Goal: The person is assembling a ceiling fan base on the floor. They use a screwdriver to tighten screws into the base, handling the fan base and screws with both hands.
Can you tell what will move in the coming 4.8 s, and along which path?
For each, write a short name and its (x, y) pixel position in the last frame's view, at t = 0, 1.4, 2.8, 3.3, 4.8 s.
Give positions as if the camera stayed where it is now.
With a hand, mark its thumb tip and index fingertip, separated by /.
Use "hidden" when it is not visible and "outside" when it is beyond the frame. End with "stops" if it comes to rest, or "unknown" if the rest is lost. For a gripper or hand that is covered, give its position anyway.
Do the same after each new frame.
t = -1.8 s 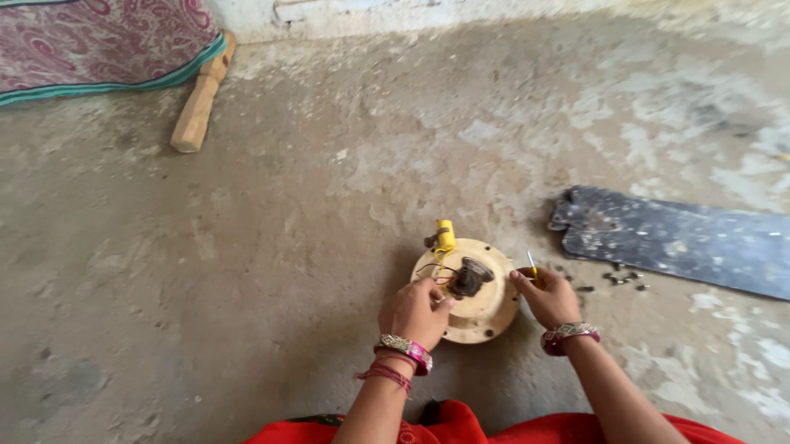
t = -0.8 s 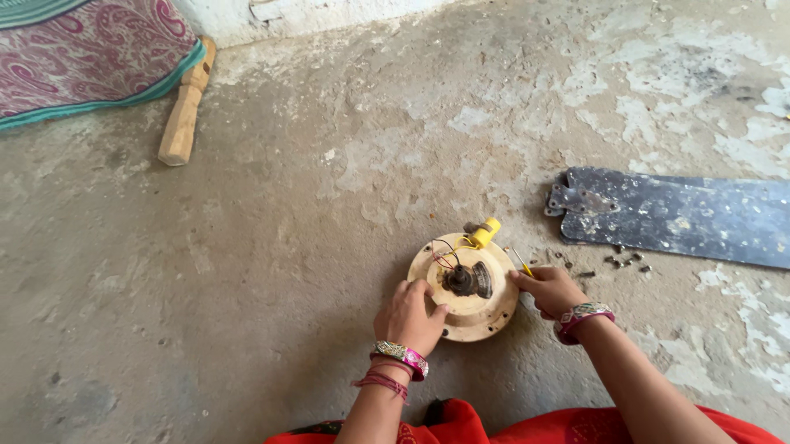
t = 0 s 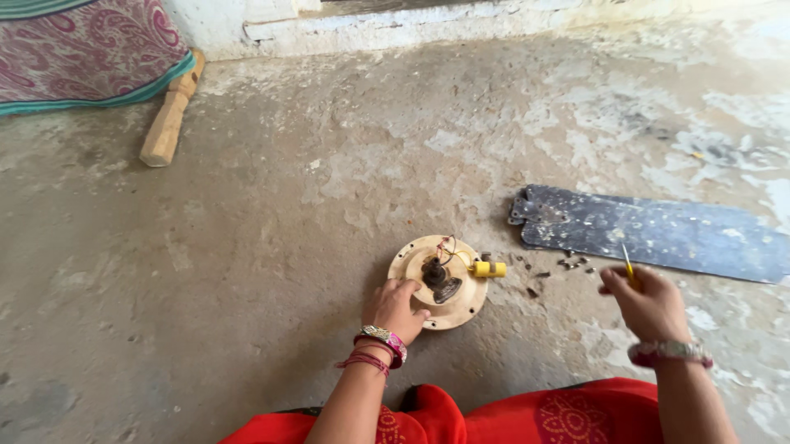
yellow-handled screwdriver: (630, 269) (516, 280) (532, 260) (518, 250) (558, 278)
left hand: (426, 315)/(418, 290) (422, 314)/(416, 293) (427, 316)/(417, 290) (428, 316)/(419, 288) (427, 317)/(412, 272)
right hand: (607, 275)/(608, 273) (501, 294)/(500, 283) (524, 268)/(534, 262) (507, 266)/(512, 271) (545, 292)/(550, 282)

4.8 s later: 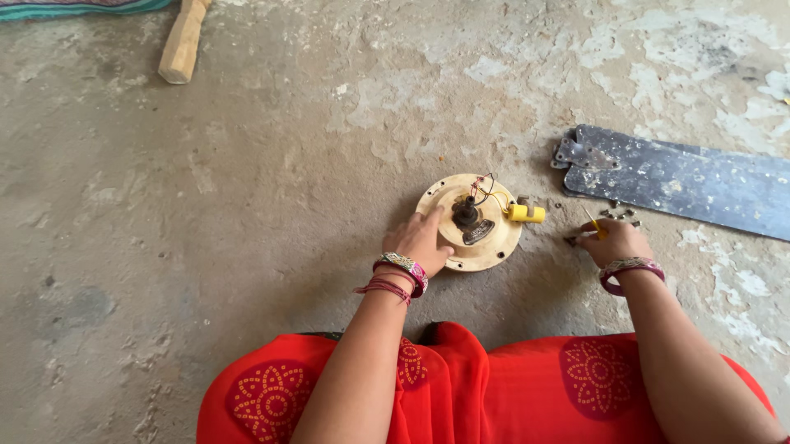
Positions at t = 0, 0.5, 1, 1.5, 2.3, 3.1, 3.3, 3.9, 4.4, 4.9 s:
yellow-handled screwdriver: (596, 227) (597, 225) (626, 203) (610, 205) (522, 243) (535, 231) (554, 223) (561, 218) (548, 235) (530, 237)
left hand: (450, 253)/(439, 206) (433, 242)/(415, 207) (446, 251)/(436, 210) (443, 251)/(437, 212) (451, 254)/(449, 220) stops
right hand: (579, 240)/(586, 231) (583, 234)/(593, 231) (600, 210)/(600, 205) (582, 212)/(585, 210) (505, 251)/(508, 243) (516, 240)/(517, 233) (531, 231)/(535, 227) (553, 227)/(561, 202) (547, 239)/(555, 224) (539, 236)/(533, 222)

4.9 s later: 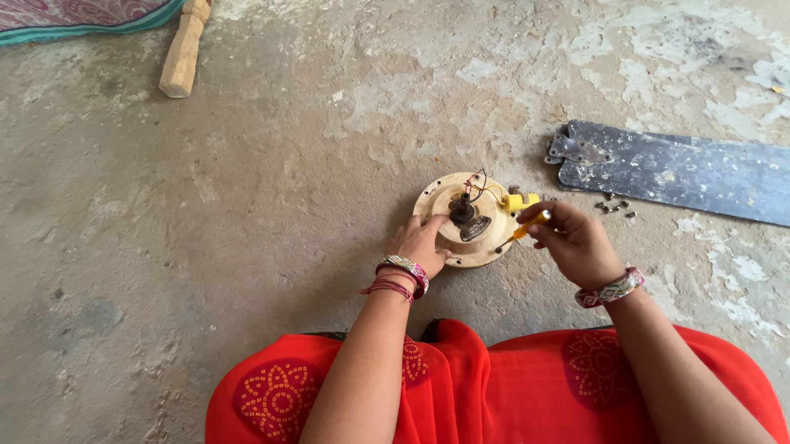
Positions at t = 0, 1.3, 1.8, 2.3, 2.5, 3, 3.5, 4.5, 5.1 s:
yellow-handled screwdriver: (523, 229) (510, 232) (505, 231) (508, 233) (510, 229) (508, 233) (505, 232) (513, 231) (514, 242)
right hand: (532, 228)/(525, 215) (504, 238)/(507, 220) (512, 232)/(499, 207) (508, 234)/(502, 210) (520, 226)/(507, 206) (514, 233)/(512, 217) (521, 228)/(509, 215) (532, 225)/(533, 223) (533, 240)/(531, 230)

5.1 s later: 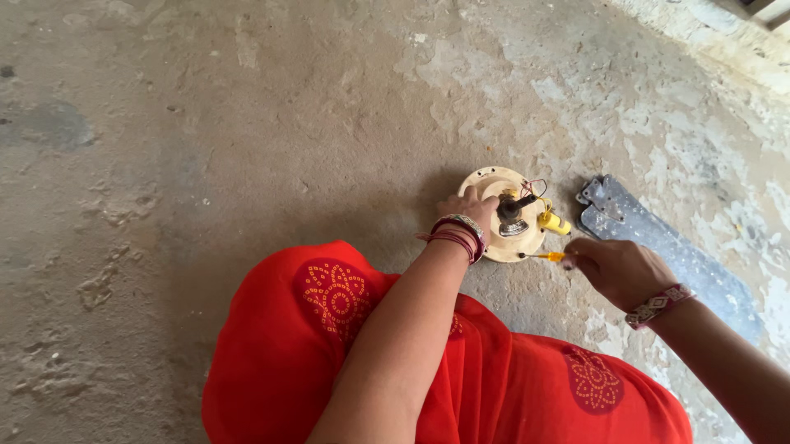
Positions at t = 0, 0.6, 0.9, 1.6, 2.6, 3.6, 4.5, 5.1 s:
cream round ceiling fan base with yellow capacitor: (502, 215) (502, 212) (508, 212) (547, 238) (539, 238) (515, 220) (517, 212) (520, 212)
left hand: (480, 232)/(492, 205) (479, 232)/(492, 204) (482, 231)/(493, 202) (500, 220)/(506, 180) (526, 224)/(532, 196) (511, 240)/(509, 179) (507, 243)/(523, 191) (512, 246)/(526, 191)
right hand: (573, 261)/(570, 252) (569, 239)/(568, 241) (577, 242)/(572, 246) (575, 244)/(573, 245) (583, 261)/(584, 263) (573, 247)/(585, 251) (569, 250)/(573, 260) (562, 260)/(572, 249)

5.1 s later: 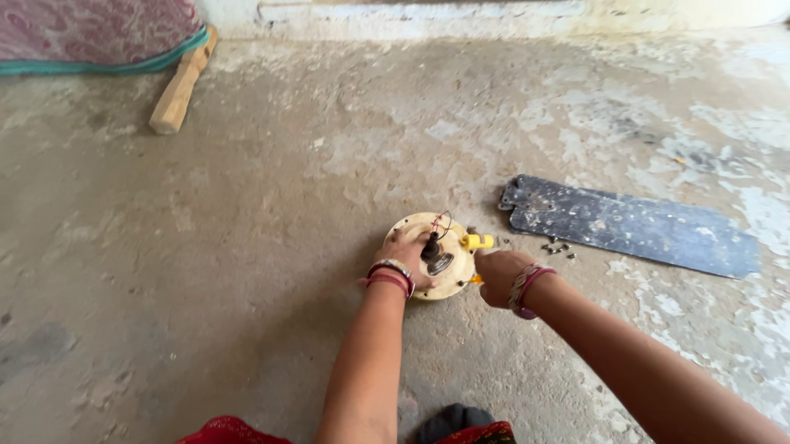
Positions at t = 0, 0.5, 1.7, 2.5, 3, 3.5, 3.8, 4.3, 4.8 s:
cream round ceiling fan base with yellow capacitor: (430, 255) (434, 254) (418, 263) (555, 294) (598, 319) (623, 326) stops
yellow-handled screwdriver: (475, 280) (482, 271) (467, 288) (603, 336) (664, 372) (667, 377) (667, 378) (674, 375) (681, 371)
left hand: (434, 289)/(428, 234) (433, 283)/(430, 234) (435, 259)/(418, 217) (569, 292)/(564, 250) (626, 319)/(605, 272) (618, 347)/(607, 281) (613, 349)/(601, 286) (615, 348)/(593, 295) (615, 348)/(596, 293)
right hand: (483, 284)/(489, 268) (495, 270)/(505, 269) (477, 289)/(478, 291) (619, 343)/(626, 349) (691, 385)/(698, 395) (698, 388)/(695, 391) (707, 391)/(710, 400) (697, 382)/(701, 387) (691, 375)/(689, 365)

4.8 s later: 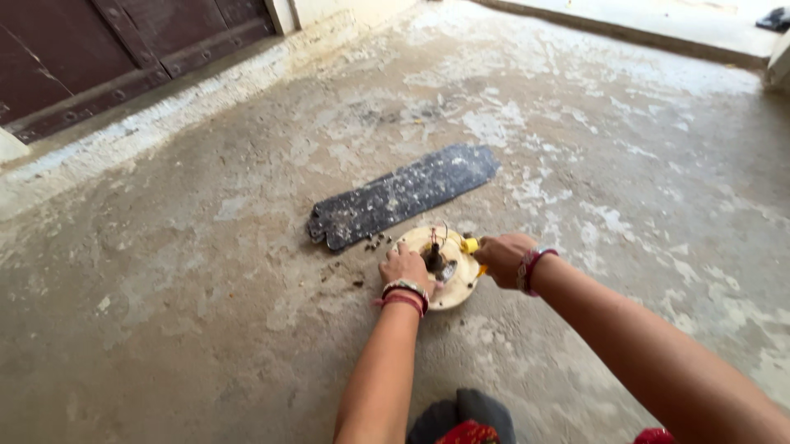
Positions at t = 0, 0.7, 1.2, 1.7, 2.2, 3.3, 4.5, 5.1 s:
yellow-handled screwdriver: (481, 271) (482, 275) (479, 273) (479, 275) (488, 272) (480, 288) stops
left hand: (441, 287)/(408, 258) (444, 288)/(404, 252) (444, 289)/(405, 257) (446, 290)/(407, 256) (442, 287)/(405, 255) (443, 293)/(439, 250) (443, 289)/(436, 251) (442, 289)/(432, 250)
right hand: (486, 270)/(482, 264) (487, 271)/(510, 280) (485, 267)/(486, 264) (491, 264)/(509, 276) (489, 275)/(506, 272) (490, 288)/(505, 291) (497, 287)/(498, 287) (485, 293)/(498, 292)

